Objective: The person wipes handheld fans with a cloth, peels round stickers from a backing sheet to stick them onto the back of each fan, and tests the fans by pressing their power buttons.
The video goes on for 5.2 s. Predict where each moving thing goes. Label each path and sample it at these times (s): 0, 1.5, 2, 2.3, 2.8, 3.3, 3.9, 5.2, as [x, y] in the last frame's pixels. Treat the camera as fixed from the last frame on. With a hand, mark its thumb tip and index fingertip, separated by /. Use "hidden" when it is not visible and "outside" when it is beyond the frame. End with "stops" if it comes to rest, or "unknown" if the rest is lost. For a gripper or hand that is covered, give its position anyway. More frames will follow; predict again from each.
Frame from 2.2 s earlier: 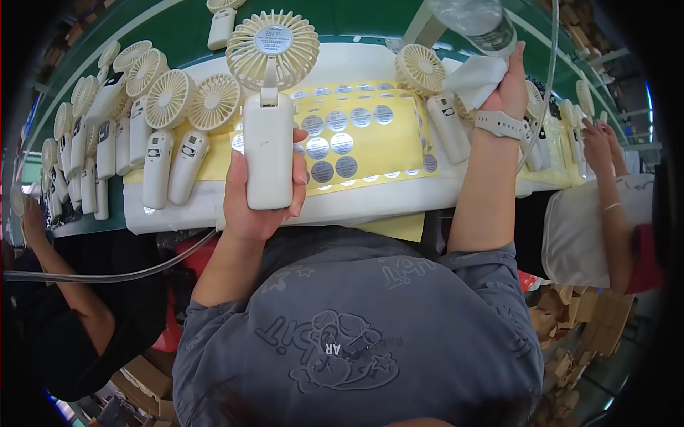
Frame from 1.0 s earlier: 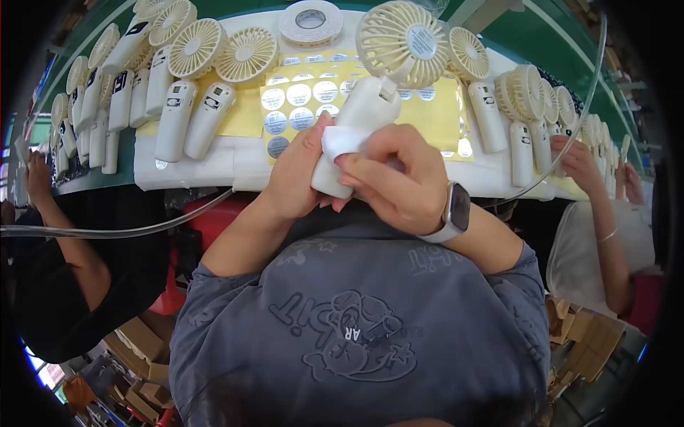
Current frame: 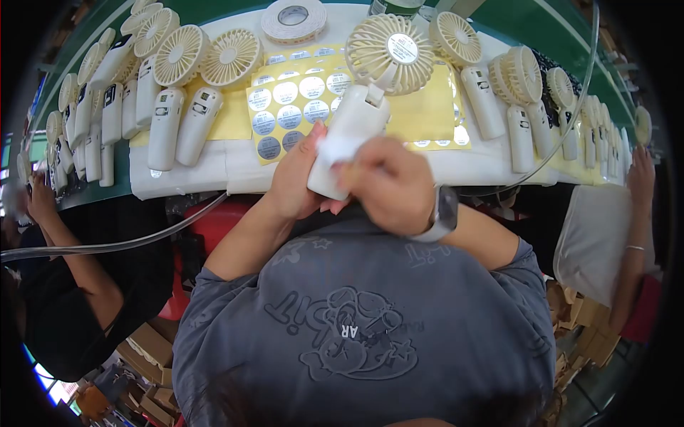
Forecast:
cream handheld fan: [367, 104] [414, 34] [511, 131] [587, 117] [571, 112] [571, 112] [571, 112] hidden
white cloth: [340, 149] [464, 67] stops
cream handheld fan: outside outside outside outside outside outside outside [366, 111]
round silver sticker: hidden hidden hidden hidden hidden [417, 80] [417, 80] [453, 123]
left hand: [306, 117]/[360, 140] [384, 152]/[355, 38] [452, 211]/[469, 125] outside outside outside [388, 5]/[381, 3] [360, 175]/[365, 126]

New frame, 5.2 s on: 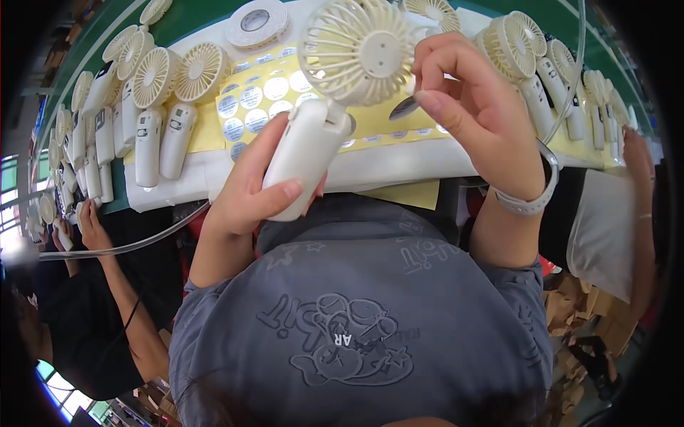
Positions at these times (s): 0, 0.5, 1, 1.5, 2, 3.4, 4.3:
cream handheld fan: [333, 107] [352, 129] [351, 132] [346, 131] [353, 128] [590, 97] [553, 85]
round silver sticker: [404, 108] [419, 87] [414, 85] [401, 83] [411, 79] hidden hidden
left hand: [297, 181]/[319, 124] [309, 190]/[345, 152] [313, 192]/[343, 150] [300, 191]/[337, 149] [305, 198]/[345, 149] [338, 242]/[362, 218] [270, 103]/[272, 60]
right hand: [425, 95]/[429, 83] [434, 80]/[448, 75] [430, 78]/[440, 72] [537, 78]/[556, 54] [609, 208]/[615, 122] [602, 73]/[611, 71] [549, 83]/[550, 56]

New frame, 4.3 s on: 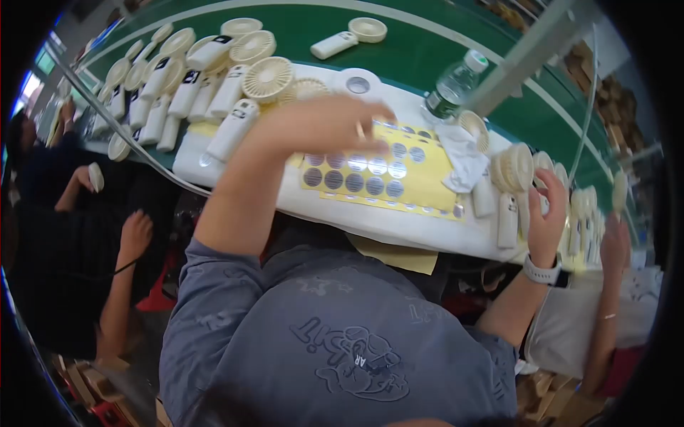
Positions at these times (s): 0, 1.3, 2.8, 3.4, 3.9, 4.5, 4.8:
cream handheld fan: [349, 37] [374, 128] [399, 188] [400, 189] [405, 173] [561, 209] [562, 197]
round silver sticker: hidden [416, 152] [455, 171] [451, 170] hidden hidden hidden
left hand: [386, 151]/[385, 125] [341, 156]/[376, 164] [356, 205]/[373, 221] [358, 206]/[373, 217] [361, 241]/[372, 187] [232, 126]/[217, 107] [247, 138]/[223, 118]
right hand: [536, 190]/[541, 172] [425, 151]/[429, 145] [466, 173]/[471, 169] [462, 171]/[469, 169] [469, 172]/[464, 143] [577, 195]/[578, 189] [576, 177]/[582, 172]

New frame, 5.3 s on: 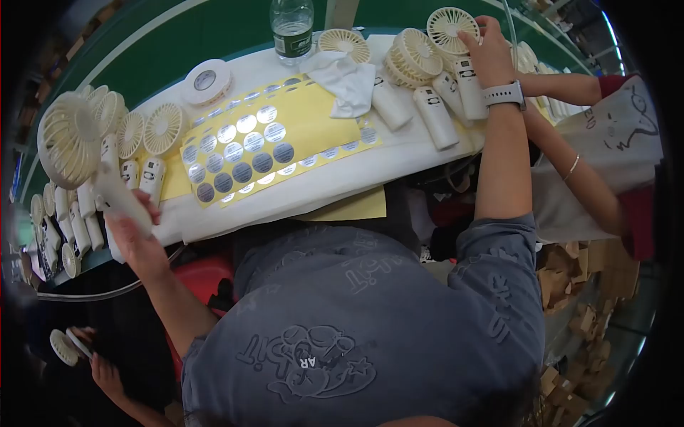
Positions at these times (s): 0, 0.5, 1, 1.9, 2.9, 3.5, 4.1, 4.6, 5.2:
cream handheld fan: [462, 62] [439, 62] hidden hidden hidden hidden hidden hidden hidden
cream handheld fan: [96, 171] [186, 141] [199, 137] [226, 140] [259, 166] [258, 164] [370, 98] [456, 62] [429, 64]
round silver sticker: [283, 153] [283, 153] [283, 153] [295, 156] [293, 120] [288, 122] hidden hidden hidden
cream handheld fan: [156, 160] [156, 160] [156, 160] [156, 160] [156, 160] [156, 160] [156, 160] [156, 160] [168, 153]
left hand: [118, 219]/[126, 184] [173, 188]/[211, 165] [180, 174]/[223, 161] [205, 180]/[242, 176] [215, 204]/[270, 212] [216, 204]/[268, 214] [313, 215]/[289, 151] [160, 193]/[138, 185] [155, 198]/[196, 180]
right hand: [463, 31]/[480, 20] [433, 17]/[438, 2] [288, 149]/[281, 141] [302, 147]/[306, 139] [298, 112]/[308, 107] [295, 123]/[301, 104] [386, 73]/[408, 35] [457, 35]/[461, 23] [283, 130]/[277, 122]

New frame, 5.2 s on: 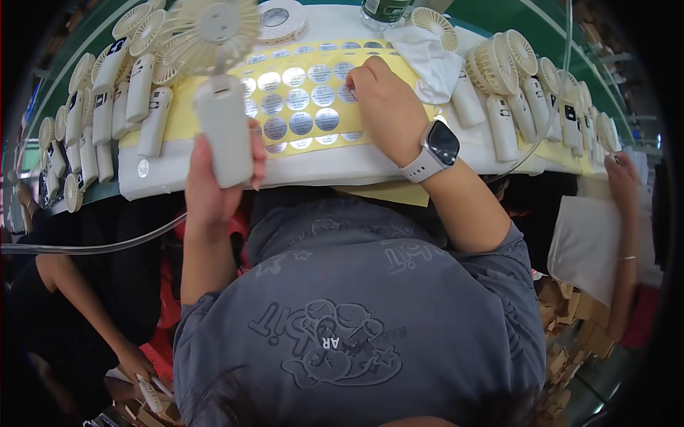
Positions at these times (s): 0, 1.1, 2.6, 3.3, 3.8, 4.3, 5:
cream handheld fan: [221, 83] [327, 117] [202, 82] stops
round silver sticker: [347, 93] [386, 74] hidden hidden hidden hidden hidden
left hand: [195, 134]/[250, 123] [260, 147]/[320, 176] [193, 118]/[161, 119] outside outside [207, 2]/outside outside
right hand: [361, 93]/[357, 83] [408, 66]/[415, 60] [344, 117]/[340, 99] [344, 110]/[344, 80] [339, 113]/[335, 89] stops

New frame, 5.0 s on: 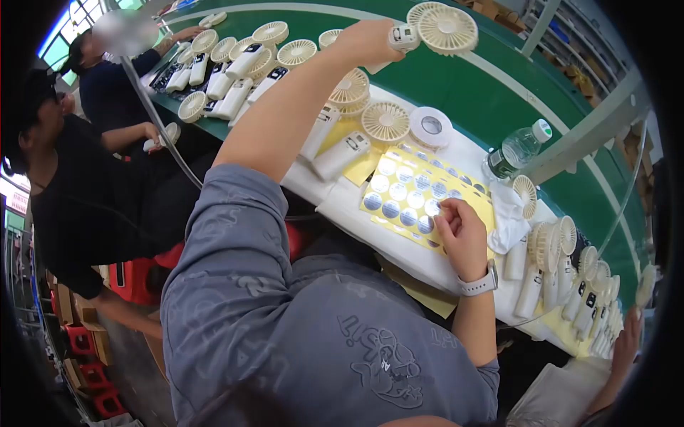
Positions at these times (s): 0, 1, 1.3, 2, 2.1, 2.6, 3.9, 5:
cream handheld fan: [361, 140] [361, 140] [361, 140] [361, 140] [361, 140] [361, 140] [361, 140] [374, 149]
pair of cream handheld fans: [411, 35] [357, 130] [367, 124] [266, 101] [255, 110] [216, 286] [244, 274] hidden
left hand: [401, 58]/[388, 40] [351, 148]/[339, 123] [352, 144]/[349, 131] [287, 147]/[296, 115] [275, 154]/[291, 117] [215, 323]/[226, 297] [238, 308]/[249, 275] [227, 320]/[258, 283]
right hand: [437, 221]/[445, 207] [440, 205]/[444, 198] [442, 205]/[447, 198] [327, 155]/[327, 137] [321, 140]/[334, 129] [329, 120]/[342, 125] [300, 200]/[308, 200] [386, 167]/[364, 140]

